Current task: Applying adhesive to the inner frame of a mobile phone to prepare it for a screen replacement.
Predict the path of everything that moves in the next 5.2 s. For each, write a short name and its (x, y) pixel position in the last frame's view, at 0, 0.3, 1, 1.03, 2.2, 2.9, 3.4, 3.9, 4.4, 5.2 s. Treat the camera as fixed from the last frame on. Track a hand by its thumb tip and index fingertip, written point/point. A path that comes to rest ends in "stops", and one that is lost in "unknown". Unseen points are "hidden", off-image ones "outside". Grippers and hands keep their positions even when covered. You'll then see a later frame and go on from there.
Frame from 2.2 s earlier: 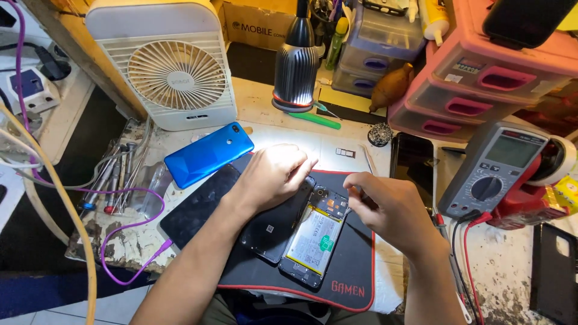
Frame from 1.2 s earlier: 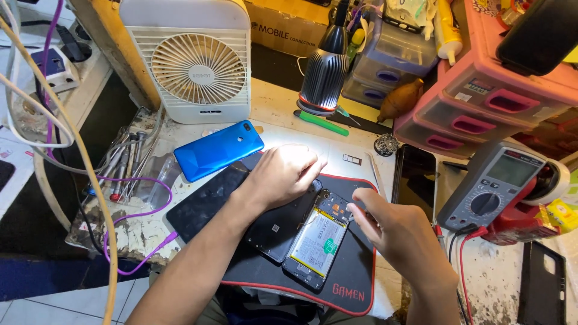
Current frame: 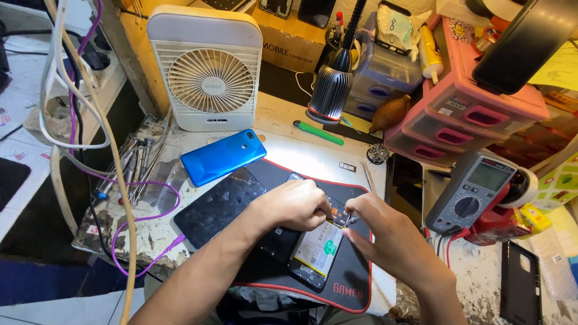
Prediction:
slim silver precision screwdriver: (355, 217) (360, 215) (363, 218) (364, 219) (365, 217) (368, 216) (365, 216) (370, 213) (380, 213) (370, 240)
left hand: (318, 212)/(328, 217) (319, 212)/(327, 218) (320, 203)/(330, 203) (320, 199)/(329, 196) (311, 165)/(313, 160) (313, 173)/(315, 170) (314, 178)/(313, 179) (334, 211)/(331, 200) (344, 210)/(340, 212) (334, 189)/(335, 182)
right hand: (349, 231)/(350, 215) (356, 221)/(349, 191) (356, 222)/(353, 199) (359, 222)/(353, 198) (363, 223)/(355, 204) (362, 223)/(358, 207) (357, 222)/(358, 211) (367, 219)/(361, 201) (376, 211)/(378, 210) (368, 244)/(361, 225)

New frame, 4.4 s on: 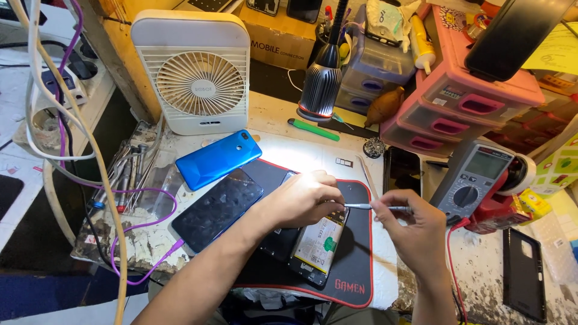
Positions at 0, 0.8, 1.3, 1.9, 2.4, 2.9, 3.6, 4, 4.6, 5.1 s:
slim silver precision screwdriver: (379, 208) (371, 235) (377, 232) (386, 214) (382, 219) (411, 246) (367, 196) (347, 194) (329, 194) (334, 197)
left hand: (343, 207)/(339, 208) (332, 186)/(332, 179) (345, 214)/(343, 208) (336, 186)/(330, 187) (342, 181)/(342, 186) (331, 154)/(329, 152) (313, 141)/(315, 143) (318, 142)/(317, 145) stops
right hand: (374, 206)/(377, 205) (369, 239)/(361, 220) (370, 232)/(363, 214) (386, 222)/(381, 208) (381, 223)/(381, 206) (405, 241)/(403, 233) (353, 199)/(369, 186) (330, 196)/(336, 178) (322, 200)/(318, 191) (325, 199)/(311, 178)

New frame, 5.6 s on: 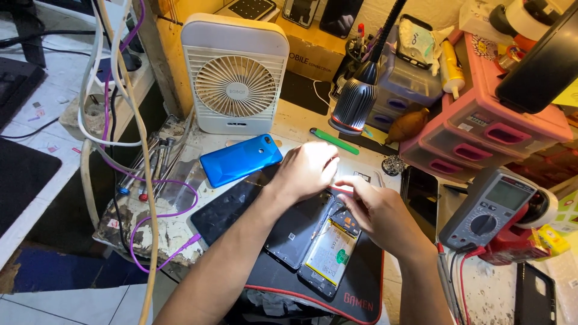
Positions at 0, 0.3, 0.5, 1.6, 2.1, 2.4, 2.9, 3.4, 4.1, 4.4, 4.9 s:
slim silver precision screwdriver: (350, 202) (351, 201) (351, 205) (357, 205) (382, 199) (399, 195) (399, 199) (368, 202) (354, 196) stops
left hand: (338, 159)/(332, 161) (330, 166)/(322, 172) (330, 163)/(324, 171) (331, 189)/(331, 191) (339, 211)/(341, 206) (347, 199)/(347, 198) (353, 183)/(353, 186) (333, 164)/(330, 170) stops
right hand: (344, 200)/(334, 182) (346, 203)/(337, 182) (344, 206)/(335, 183) (352, 205)/(343, 189) (385, 191)/(383, 176) (406, 188)/(406, 176) (406, 189)/(404, 180) (362, 195)/(357, 185) (347, 196)/(349, 179) (346, 204)/(342, 189) (350, 201)/(339, 181)

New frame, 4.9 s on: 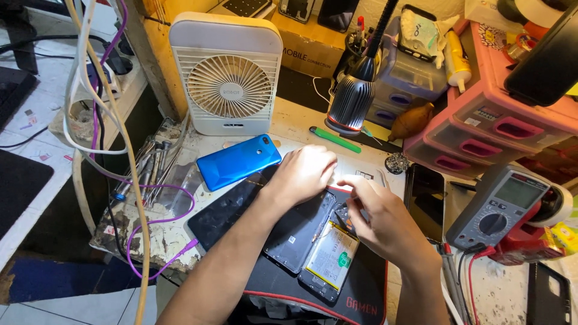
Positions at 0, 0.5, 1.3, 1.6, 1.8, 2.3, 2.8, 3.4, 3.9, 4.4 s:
slim silver precision screwdriver: (353, 200) (353, 200) (362, 200) (370, 201) (374, 200) (368, 199) (367, 197) (393, 184) (415, 179) (417, 179)
left hand: (332, 165)/(329, 169) (332, 166)/(330, 169) (334, 167)/(331, 172) (335, 174)/(337, 175) (337, 182)/(341, 181) (334, 178)/(335, 181) (332, 177)/(333, 182) (351, 199)/(353, 194) (368, 198)/(368, 195) (378, 182)/(374, 180)
right hand: (350, 204)/(339, 183) (349, 195)/(341, 177) (356, 201)/(347, 179) (363, 202)/(355, 182) (374, 201)/(367, 180) (374, 194)/(369, 176) (372, 194)/(367, 173) (401, 177)/(402, 164) (429, 172)/(434, 163) (426, 172)/(431, 164)

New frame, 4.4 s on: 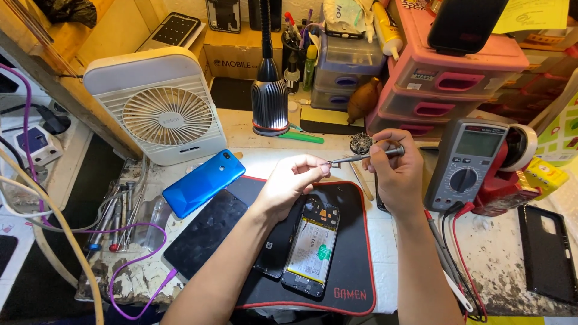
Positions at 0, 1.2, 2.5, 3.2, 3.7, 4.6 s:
slim silver precision screwdriver: (367, 156) (368, 164) (327, 188) (341, 181) (359, 176) (331, 191)
left hand: (330, 169)/(328, 167) (310, 174)/(312, 175) (292, 164)/(295, 165) (314, 192)/(314, 191) (327, 187)/(328, 186) (294, 169)/(295, 170)
right hand: (373, 147)/(376, 138) (374, 151)/(376, 146) (328, 179)/(316, 176) (346, 169)/(338, 167) (366, 163)/(359, 161) (335, 180)/(321, 178)

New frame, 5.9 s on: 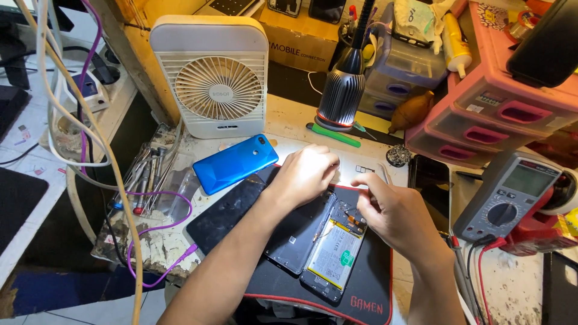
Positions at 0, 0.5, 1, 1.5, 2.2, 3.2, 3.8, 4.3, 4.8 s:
slim silver precision screwdriver: (365, 203) (356, 200) (357, 197) (365, 201) (368, 201) (371, 200) (384, 195) (394, 192) (414, 191)
left hand: (334, 169)/(332, 169) (335, 166)/(329, 171) (333, 166)/(329, 169) (337, 171)/(333, 172) (336, 171)/(332, 172) (337, 174)/(331, 175) (342, 188)/(343, 184) (354, 196)/(354, 194) (365, 192)/(364, 194)
right hand: (365, 194)/(355, 187) (349, 205)/(356, 199) (352, 204)/(346, 191) (357, 197)/(352, 180) (362, 198)/(353, 184) (364, 201)/(358, 183) (385, 191)/(380, 178) (397, 186)/(393, 175) (418, 184)/(417, 172)

